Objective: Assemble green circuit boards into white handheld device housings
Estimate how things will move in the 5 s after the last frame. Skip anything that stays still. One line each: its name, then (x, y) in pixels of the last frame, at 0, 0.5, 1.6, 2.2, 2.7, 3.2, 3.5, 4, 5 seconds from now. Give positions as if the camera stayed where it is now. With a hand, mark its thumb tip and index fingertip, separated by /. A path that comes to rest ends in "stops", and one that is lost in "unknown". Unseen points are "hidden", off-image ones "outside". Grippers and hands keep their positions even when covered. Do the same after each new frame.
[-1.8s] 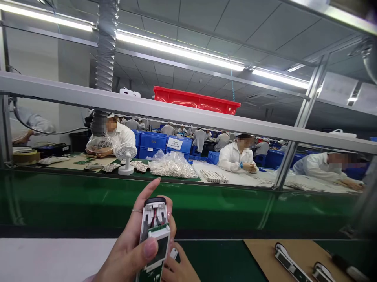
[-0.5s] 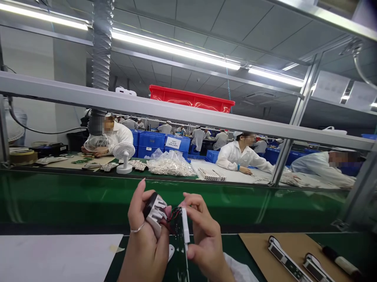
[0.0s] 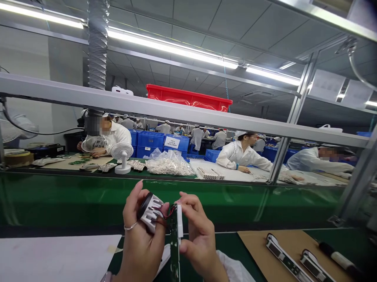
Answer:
white handheld device housing: (151, 215) (153, 212) (147, 227) (154, 232) (152, 232) (164, 231) (163, 237) (155, 229) (154, 229)
green circuit board with display: (177, 241) (173, 239) (170, 233) (160, 240) (156, 237) (164, 227) (163, 224) (155, 214) (153, 215)
left hand: (166, 204)/(137, 182) (165, 204)/(144, 180) (170, 205)/(158, 183) (145, 191)/(154, 187) (147, 193)/(155, 186) (171, 204)/(159, 186) (169, 195)/(164, 188) (160, 189)/(159, 192) (159, 189)/(158, 193)
right hand: (181, 255)/(175, 206) (176, 252)/(178, 206) (174, 233)/(174, 220) (164, 247)/(166, 219) (159, 236)/(160, 211) (163, 228)/(171, 207) (165, 220)/(166, 201) (158, 223)/(162, 220) (165, 213)/(165, 225)

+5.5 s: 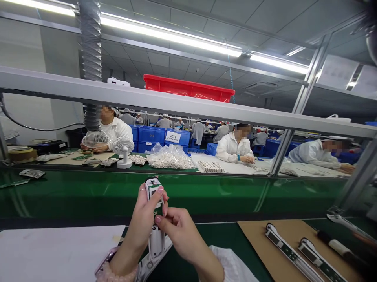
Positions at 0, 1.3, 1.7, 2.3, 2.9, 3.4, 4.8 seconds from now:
white handheld device housing: (156, 221) (294, 267) (295, 268) (298, 271) stops
green circuit board with display: (156, 205) (290, 261) (291, 263) (292, 267) stops
white handheld device housing: (151, 263) (154, 269) (157, 245) (162, 205) (161, 221) (162, 226) (154, 235)
green circuit board with display: hidden hidden hidden (181, 215) (174, 218) (183, 216) (159, 234)
left hand: (164, 185)/(161, 190) (148, 252)/(174, 259) unknown
right hand: (155, 216)/(164, 226) (287, 265)/(292, 257) (254, 247)/(250, 238) (190, 199)/(169, 211) (174, 208)/(175, 195) (183, 216)/(179, 190) (162, 236)/(164, 211)

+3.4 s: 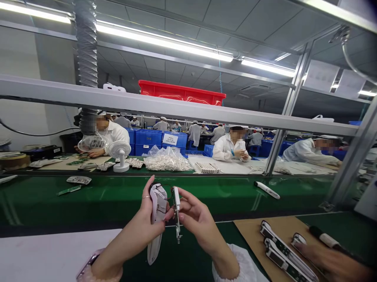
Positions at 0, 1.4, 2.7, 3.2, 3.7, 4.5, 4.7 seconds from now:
white handheld device housing: (157, 223) (149, 231) (157, 224) (157, 210) (150, 204) (158, 220) (158, 221)
green circuit board with display: (177, 213) (154, 230) (161, 221) (174, 231) (169, 227) (163, 216) (163, 217)
left hand: (168, 217)/(152, 178) (160, 191)/(160, 188) (168, 199)/(161, 182) (171, 208)/(154, 178) (164, 197)/(144, 181) (167, 198)/(160, 183) (165, 199)/(160, 184)
right hand: (176, 213)/(173, 189) (157, 233)/(158, 209) (162, 221)/(164, 204) (174, 246)/(174, 205) (173, 234)/(171, 202) (165, 220)/(165, 205) (165, 221)/(165, 203)

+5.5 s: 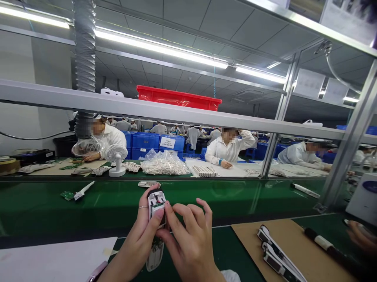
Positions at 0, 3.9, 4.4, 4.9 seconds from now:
white handheld device housing: (156, 230) hidden hidden (141, 228)
green circuit board with display: (158, 221) hidden hidden (139, 214)
white handheld device housing: (148, 184) (142, 185) (121, 206) (68, 257)
green circuit board with display: hidden (134, 198) (125, 206) (107, 222)
white device housing with wired circuit board: (84, 190) (137, 179) (116, 200) (69, 246)
right hand: (165, 222)/(165, 204) (136, 187)/(138, 189) unknown

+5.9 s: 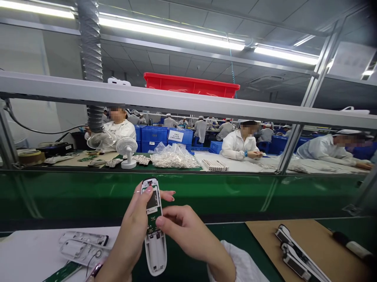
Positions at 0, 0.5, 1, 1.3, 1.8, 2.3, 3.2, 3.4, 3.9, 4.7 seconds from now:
white handheld device housing: (153, 227) (146, 222) (152, 224) (153, 226) (151, 222) (151, 222) (154, 229) (154, 232) (152, 235) (147, 234)
green circuit board with display: (152, 213) (147, 208) (152, 211) (153, 212) (151, 209) (151, 210) (156, 216) (157, 220) (156, 220) (152, 219)
left hand: (152, 186)/(164, 194) (151, 182)/(154, 190) (154, 186)/(159, 189) (158, 185)/(162, 193) (154, 184)/(157, 192) (158, 183)/(159, 189) (163, 187)/(160, 183) (165, 192)/(162, 185) (169, 196)/(163, 183) (167, 193)/(163, 183)
right hand: (154, 219)/(153, 230) (146, 226)/(139, 226) (155, 212)/(147, 215) (152, 220)/(146, 221) (151, 219)/(146, 223) (151, 226)/(153, 233) (160, 214)/(163, 189) (159, 219)/(163, 191) (159, 220)/(163, 196) (157, 216)/(159, 194)

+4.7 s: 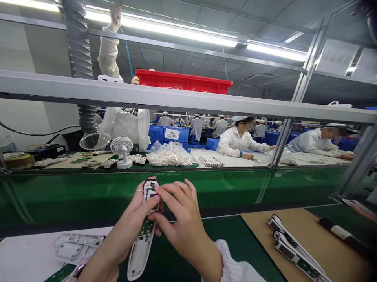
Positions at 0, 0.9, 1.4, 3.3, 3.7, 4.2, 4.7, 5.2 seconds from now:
white handheld device housing: (144, 230) (147, 210) (145, 213) (220, 194) stops
white handheld device housing: (75, 252) hidden hidden (167, 216) (141, 199) (145, 221) (150, 218) (142, 219)
green circuit board with display: (60, 273) hidden hidden (168, 250) (166, 206) (162, 191) (162, 192) (150, 218)
left hand: (162, 190)/(159, 180) (152, 192)/(145, 170) (150, 190)/(143, 172) unknown
right hand: (153, 212)/(154, 191) (148, 224)/(153, 233) (145, 226)/(146, 224) (163, 231)/(161, 209) (167, 202)/(157, 188) (163, 188)/(159, 179) (160, 193)/(160, 177) (156, 222)/(150, 197)

